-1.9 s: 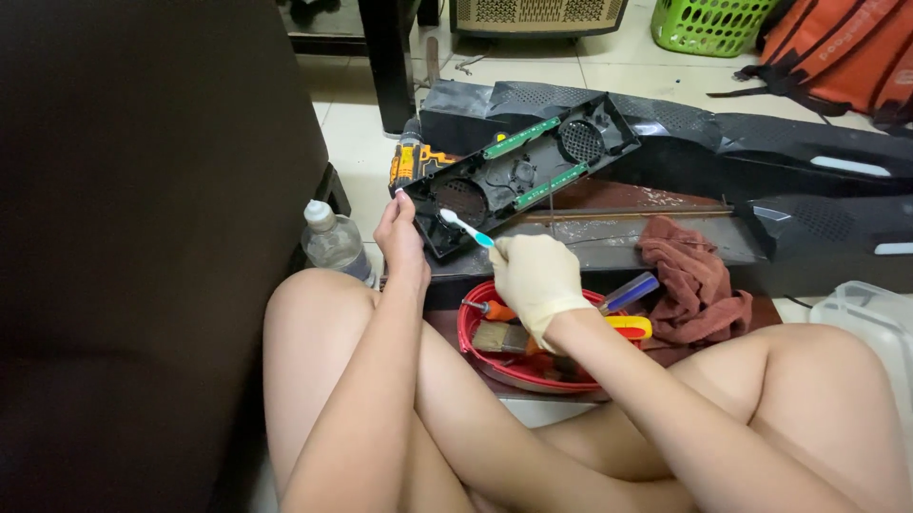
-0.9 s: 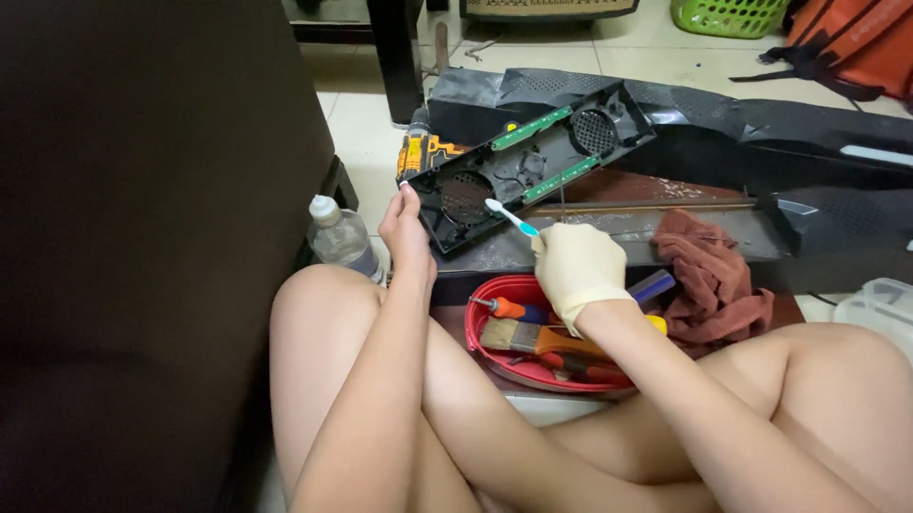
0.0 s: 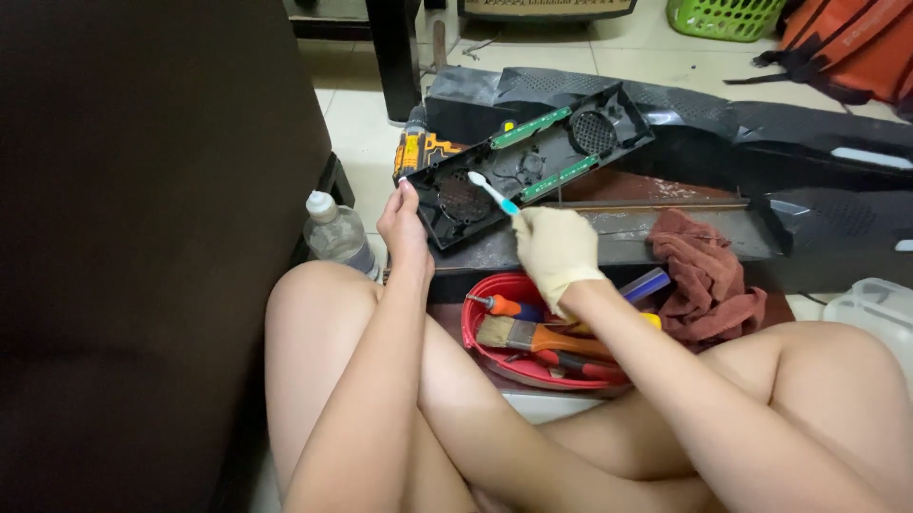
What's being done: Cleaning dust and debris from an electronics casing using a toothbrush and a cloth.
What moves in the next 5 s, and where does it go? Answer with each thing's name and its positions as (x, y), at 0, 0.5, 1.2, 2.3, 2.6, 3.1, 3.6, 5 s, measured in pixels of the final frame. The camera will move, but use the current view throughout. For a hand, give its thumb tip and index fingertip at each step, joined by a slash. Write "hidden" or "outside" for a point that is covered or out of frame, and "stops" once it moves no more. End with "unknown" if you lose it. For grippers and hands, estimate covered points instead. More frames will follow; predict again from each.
white and teal toothbrush: (505, 204) (538, 216) (769, 199) (884, 301) (849, 303) (796, 307) (867, 314) hidden
reddish-brown cloth: (705, 281) (705, 281) (705, 281) (705, 281) (705, 281) (705, 281) (705, 281) (744, 201)
right hand: (519, 224)/(517, 222) (564, 246)/(558, 225) (788, 221)/(795, 217) (900, 328)/(904, 347) (839, 283)/(829, 296) (832, 308)/(832, 308) (782, 303)/(782, 299) (814, 86)/(806, 102)

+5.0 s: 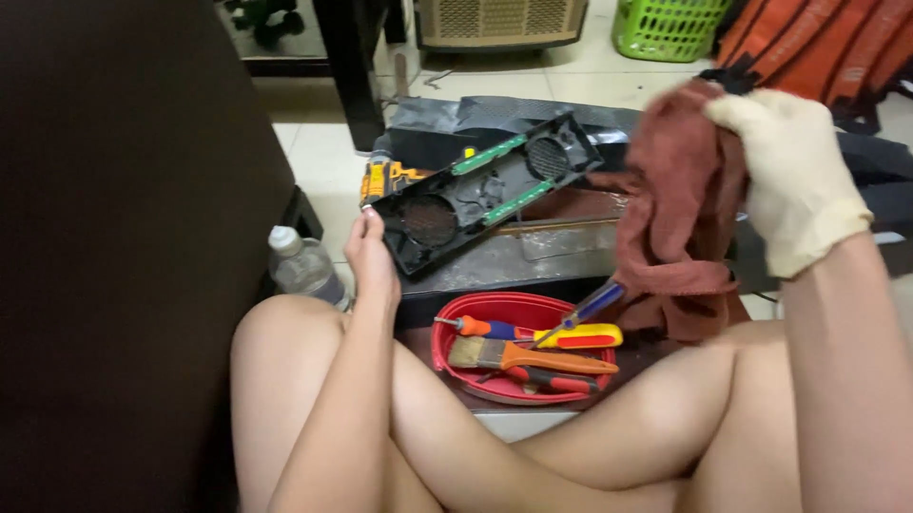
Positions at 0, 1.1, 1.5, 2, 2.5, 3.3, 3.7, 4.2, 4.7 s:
black plastic casing with green circuit strips: (485, 192) (494, 185) (508, 180) (512, 186) (516, 191) stops
reddish-brown cloth: (682, 214) (544, 280) stops
left hand: (368, 214)/(381, 205) (364, 222)/(379, 211) (382, 217)/(398, 206) stops
right hand: (725, 108)/(720, 123) (423, 248)/(423, 238) (430, 239)/(424, 227) (411, 265)/(401, 254) (415, 266)/(409, 243) (418, 269)/(406, 244) (421, 269)/(414, 260) (411, 267)/(404, 254) (424, 265)/(421, 271)

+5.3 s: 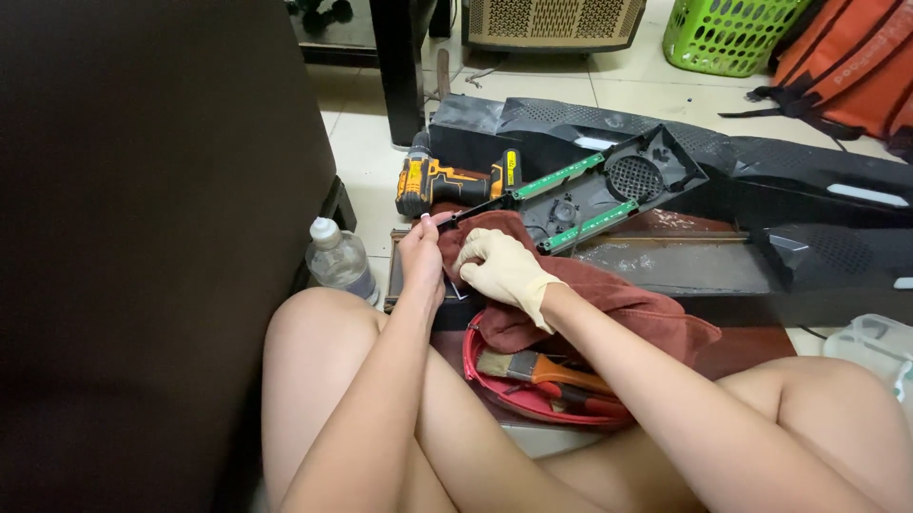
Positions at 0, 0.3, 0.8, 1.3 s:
right hand: (464, 272)/(455, 273) (478, 249)/(474, 252) (460, 265)/(456, 263) (466, 270)/(462, 266)

